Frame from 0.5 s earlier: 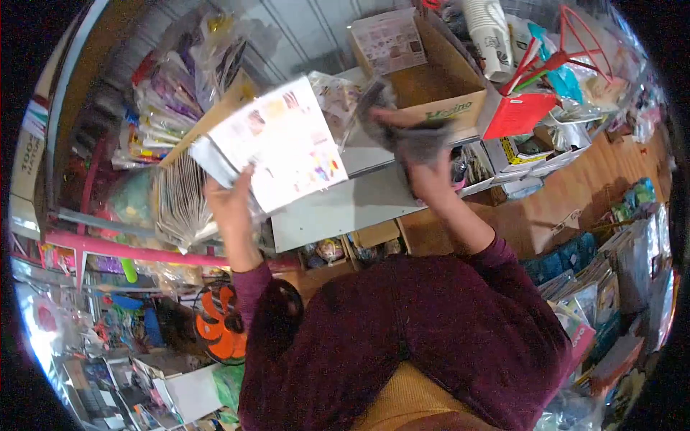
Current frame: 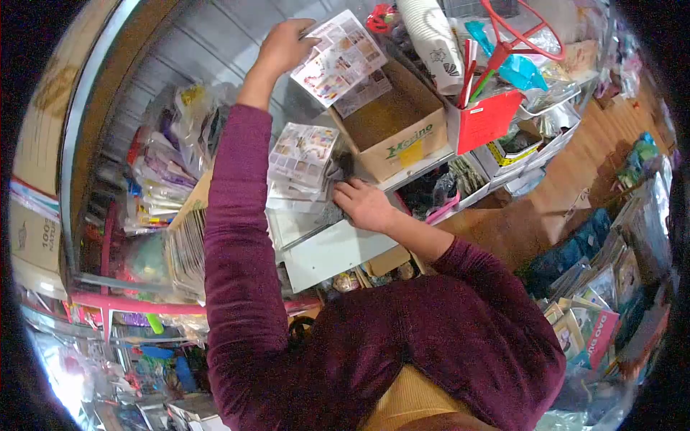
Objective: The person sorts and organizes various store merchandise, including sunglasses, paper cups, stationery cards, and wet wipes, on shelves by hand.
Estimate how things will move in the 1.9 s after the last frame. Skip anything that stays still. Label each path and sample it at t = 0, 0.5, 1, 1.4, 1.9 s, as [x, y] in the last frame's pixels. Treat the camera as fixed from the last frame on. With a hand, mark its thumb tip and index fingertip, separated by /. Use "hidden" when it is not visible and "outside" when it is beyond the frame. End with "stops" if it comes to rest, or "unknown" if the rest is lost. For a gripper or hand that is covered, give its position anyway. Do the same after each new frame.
sticker sheet in clear plastic sleeve: [336, 57] [336, 62] [355, 71] [346, 80] [346, 80]
left hand: [315, 37]/[310, 26] [321, 47]/[318, 40] [342, 66]/[344, 41] [291, 128]/[269, 113] [302, 174]/[276, 164]

